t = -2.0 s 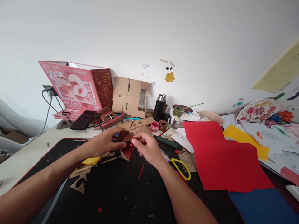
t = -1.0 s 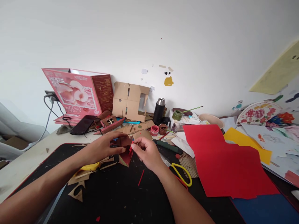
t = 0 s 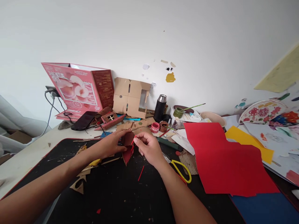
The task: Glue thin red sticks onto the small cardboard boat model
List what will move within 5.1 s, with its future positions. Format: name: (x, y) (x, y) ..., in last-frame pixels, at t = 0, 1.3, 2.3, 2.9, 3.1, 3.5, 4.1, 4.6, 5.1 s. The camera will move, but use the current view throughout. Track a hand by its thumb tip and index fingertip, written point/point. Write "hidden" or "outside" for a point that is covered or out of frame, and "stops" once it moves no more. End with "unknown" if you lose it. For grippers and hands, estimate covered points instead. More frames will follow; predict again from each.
thin red sticks: (133, 142) (131, 140) (130, 137) (130, 136) (129, 135) (129, 134) (129, 138) (131, 139) (133, 138)
left hand: (126, 147)/(133, 131) (134, 142)/(131, 144) (131, 141)/(127, 144) (131, 141)/(127, 145) (129, 140)/(126, 143) (128, 140)/(125, 143) (130, 141)/(126, 144) (135, 142)/(131, 145) (134, 141)/(133, 141)
right hand: (132, 138)/(135, 141) (130, 141)/(132, 143) (139, 133)/(142, 143) (143, 130)/(144, 142) (136, 135)/(138, 141) (136, 135)/(141, 144) (132, 139)/(134, 142) (131, 140)/(134, 142) (133, 139)/(136, 140)

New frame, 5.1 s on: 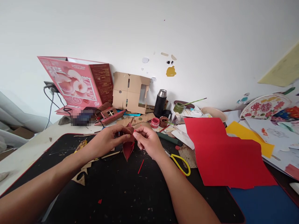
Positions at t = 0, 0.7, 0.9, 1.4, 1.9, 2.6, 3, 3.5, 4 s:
thin red sticks: (132, 132) (132, 139) (132, 141) (131, 141) (130, 143) (131, 144) stops
left hand: (133, 135)/(132, 135) (129, 143)/(134, 128) (129, 140)/(133, 129) (129, 140)/(131, 129) (128, 139)/(130, 127) (129, 138)/(129, 125) stops
right hand: (133, 133)/(135, 135) (132, 133)/(135, 136) (130, 135)/(134, 137) (130, 138)/(132, 140) stops

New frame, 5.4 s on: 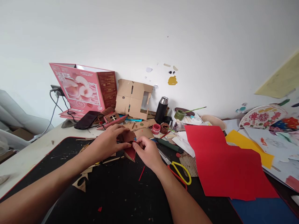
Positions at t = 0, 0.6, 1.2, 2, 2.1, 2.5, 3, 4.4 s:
thin wooden toothpick: (137, 142) (138, 142) (139, 144) (139, 143) (139, 143) (132, 144) stops
left hand: (130, 143)/(130, 132) (130, 145)/(130, 134) (130, 146)/(131, 138) stops

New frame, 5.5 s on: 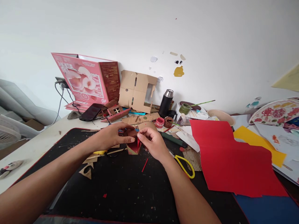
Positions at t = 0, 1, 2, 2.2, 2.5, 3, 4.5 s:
thin red sticks: (138, 142) (135, 136) (135, 136) (135, 136) (136, 137) (136, 136) (137, 139)
thin wooden toothpick: (135, 136) (138, 134) (139, 133) (145, 133) (146, 132) (141, 135) (141, 137)
left hand: (137, 139)/(136, 131) (133, 133)/(131, 123) (133, 133)/(130, 123) (133, 133)/(131, 123) (134, 132)/(131, 122) (134, 134)/(132, 125) (136, 137)/(135, 129)
right hand: (136, 134)/(139, 136) (139, 131)/(136, 139) (140, 131)/(136, 139) (139, 132)/(142, 144) (139, 133)/(144, 144) (145, 128)/(139, 135) (142, 129)/(135, 134)

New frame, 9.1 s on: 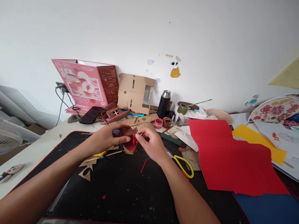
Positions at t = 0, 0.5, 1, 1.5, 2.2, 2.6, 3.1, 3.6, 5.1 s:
thin wooden toothpick: hidden hidden hidden hidden hidden hidden hidden (139, 137) (145, 135)
left hand: (132, 137)/(131, 129) (132, 137)/(131, 128) (132, 138)/(131, 128) (131, 138)/(131, 129) (131, 139)/(131, 129) (132, 139)/(132, 129) (132, 138)/(132, 129) (131, 139)/(131, 129) (132, 138)/(136, 124)
right hand: (136, 134)/(137, 137) (137, 134)/(137, 136) (136, 134)/(137, 136) (136, 134)/(136, 136) (135, 135)/(136, 137) (135, 135)/(136, 136) (136, 134)/(136, 136) (141, 128)/(141, 133) (156, 119)/(152, 129)

